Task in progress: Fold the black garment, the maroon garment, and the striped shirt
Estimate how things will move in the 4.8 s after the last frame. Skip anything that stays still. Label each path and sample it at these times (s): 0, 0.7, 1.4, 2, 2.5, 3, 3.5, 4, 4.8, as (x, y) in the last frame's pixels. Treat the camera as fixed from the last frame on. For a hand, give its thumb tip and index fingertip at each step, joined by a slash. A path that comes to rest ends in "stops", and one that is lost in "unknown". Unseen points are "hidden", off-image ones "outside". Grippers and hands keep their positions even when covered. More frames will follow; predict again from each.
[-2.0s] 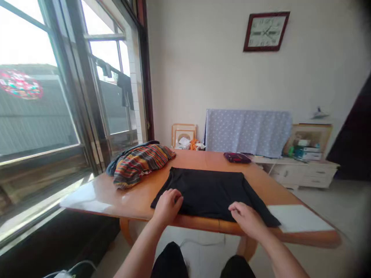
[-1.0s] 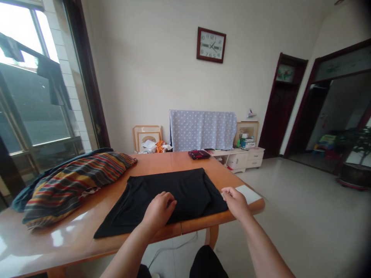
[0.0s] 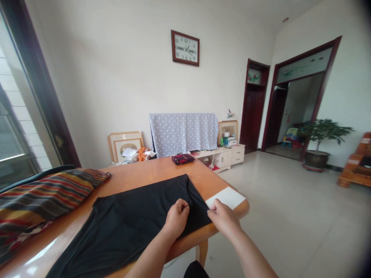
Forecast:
black garment: (140, 219) (142, 219) (145, 215) (142, 215) (140, 215) (141, 215) (143, 211) stops
left hand: (187, 208)/(188, 211) (185, 207)/(184, 210) (177, 196)/(179, 198) (172, 199)/(171, 197) (173, 198)/(170, 195) (173, 196)/(169, 194) (175, 200)/(170, 194) stops
right hand: (213, 211)/(215, 212) (187, 193)/(188, 190) (187, 186)/(189, 187) (181, 189)/(183, 186) (184, 189)/(184, 185) (184, 185)/(186, 184) (189, 177)/(187, 176) (185, 178)/(183, 176) (188, 175)/(189, 176)

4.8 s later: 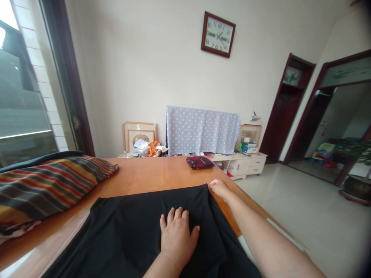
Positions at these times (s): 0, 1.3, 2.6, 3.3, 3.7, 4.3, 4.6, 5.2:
black garment: (152, 235) (151, 240) (146, 263) (149, 269) (146, 269) (146, 268) outside outside
left hand: (196, 227)/(189, 213) (212, 242)/(192, 213) outside outside outside outside outside outside
right hand: (210, 188)/(211, 189) (208, 197)/(208, 189) outside outside outside (255, 265)/(250, 261) (262, 268)/(255, 263) (250, 272)/(243, 265)

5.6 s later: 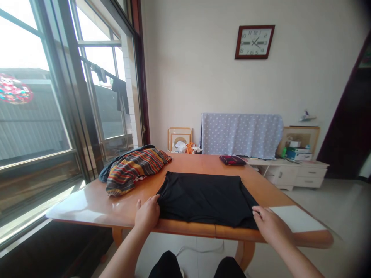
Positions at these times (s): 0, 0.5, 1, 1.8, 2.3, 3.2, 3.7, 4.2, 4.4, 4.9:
left hand: (156, 203)/(160, 196) (159, 201)/(163, 195) (174, 201)/(173, 195) (191, 198)/(188, 191) (191, 198)/(189, 191) (192, 199)/(189, 191) (192, 199)/(188, 191) (175, 198)/(177, 195) (159, 206)/(165, 201) (161, 215)/(168, 209)
right hand: (258, 214)/(254, 211) (255, 209)/(252, 208) (242, 209)/(240, 208) (216, 193)/(213, 195) (215, 192)/(215, 195) (219, 264)/(215, 264) (226, 246)/(226, 250) (263, 221)/(260, 219) (277, 230)/(270, 211) (264, 229)/(252, 215)

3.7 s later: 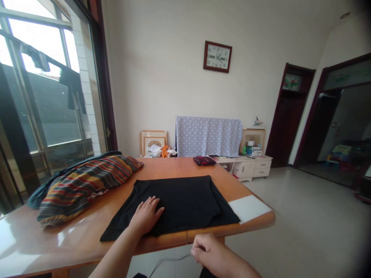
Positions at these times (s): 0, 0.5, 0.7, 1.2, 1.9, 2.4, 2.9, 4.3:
black garment: (174, 204) (175, 203) (174, 205) (176, 205) (176, 203) (175, 200) (174, 204) (173, 193)
left hand: (163, 208)/(160, 200) (143, 212)/(145, 207) (121, 227)/(130, 218) (123, 237)/(133, 228) (128, 221)/(131, 223) (127, 226)/(135, 218) (125, 228)/(129, 227) (144, 176)/(143, 182)
right hand: (197, 254)/(196, 258) (228, 217)/(226, 215) (240, 222)/(234, 206) (230, 224)/(221, 213) (221, 213)/(217, 212) (220, 206)/(216, 204) (225, 209)/(221, 210) (203, 176)/(203, 181)

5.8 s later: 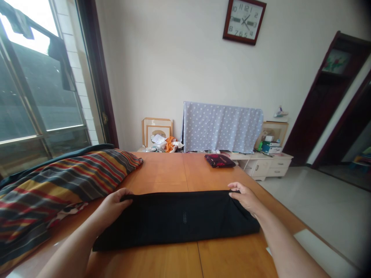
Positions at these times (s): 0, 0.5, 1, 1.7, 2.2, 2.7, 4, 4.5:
left hand: (135, 201)/(134, 199) (134, 198)/(132, 198) (127, 198)/(126, 194) (153, 209)/(151, 196) (152, 207)/(149, 197) (91, 185)/(110, 185) (150, 206)/(149, 197) (158, 204)/(158, 193)
right hand: (231, 195)/(229, 188) (234, 190)/(233, 186) (233, 188)/(234, 183) (220, 202)/(222, 191) stops

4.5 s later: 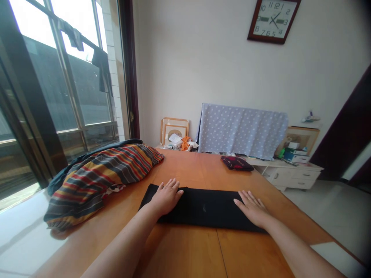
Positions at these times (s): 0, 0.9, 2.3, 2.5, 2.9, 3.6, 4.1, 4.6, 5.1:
left hand: (183, 192)/(181, 183) (208, 200)/(202, 191) (209, 202)/(198, 189) unknown
right hand: (236, 201)/(240, 191) (237, 199)/(240, 190) (253, 191)/(253, 194) (252, 191)/(254, 194) (244, 186)/(240, 189) (235, 196)/(236, 188) (241, 202)/(245, 193) (268, 198)/(264, 195) (258, 207)/(259, 198)

